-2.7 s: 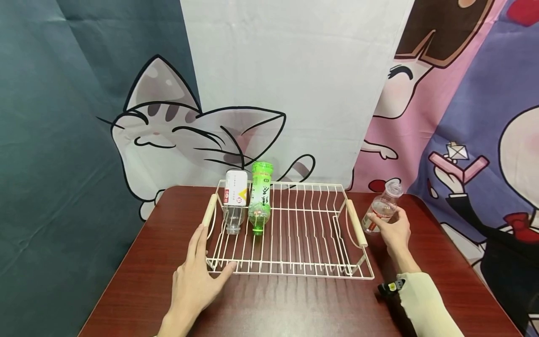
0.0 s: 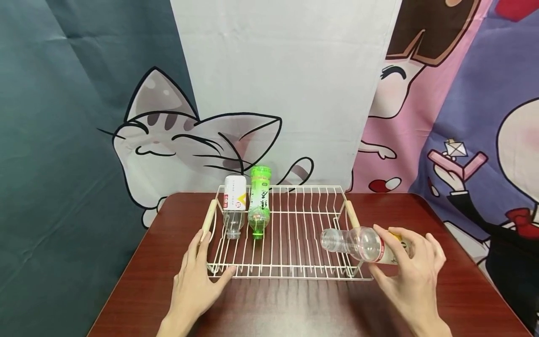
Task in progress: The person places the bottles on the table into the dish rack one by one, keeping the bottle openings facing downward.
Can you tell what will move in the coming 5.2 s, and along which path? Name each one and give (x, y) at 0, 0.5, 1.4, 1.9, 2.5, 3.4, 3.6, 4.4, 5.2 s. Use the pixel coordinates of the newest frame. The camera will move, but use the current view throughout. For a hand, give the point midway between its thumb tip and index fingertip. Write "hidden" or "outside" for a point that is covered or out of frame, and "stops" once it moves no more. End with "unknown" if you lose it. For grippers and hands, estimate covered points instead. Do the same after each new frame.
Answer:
clear plastic bottle with a white, yellow and red label: (371, 245) (340, 257) (317, 264) (311, 259) (312, 249) (317, 252) (318, 252) (321, 248) (320, 204)
left hand: (220, 249) (249, 256) (293, 270) (279, 264) (270, 259) (244, 253) (228, 251) (215, 254) (214, 252)
right hand: (373, 246) (346, 257) (321, 262) (329, 255) (351, 233) (352, 234) (353, 234) (353, 230) (346, 178)

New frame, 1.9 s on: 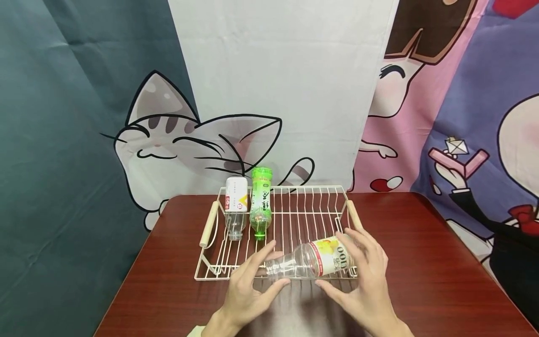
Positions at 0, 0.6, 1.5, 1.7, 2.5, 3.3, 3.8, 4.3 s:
clear plastic bottle with a white, yellow and red label: (313, 259) (315, 250) (319, 252) (320, 252) (323, 248) (322, 204) (306, 194) (297, 190)
left hand: (281, 265) (272, 260) (246, 254) (231, 252) (217, 255) stops
right hand: (331, 255) (353, 232) (354, 233) (355, 233) (355, 229) (347, 178) (319, 163) (305, 159)

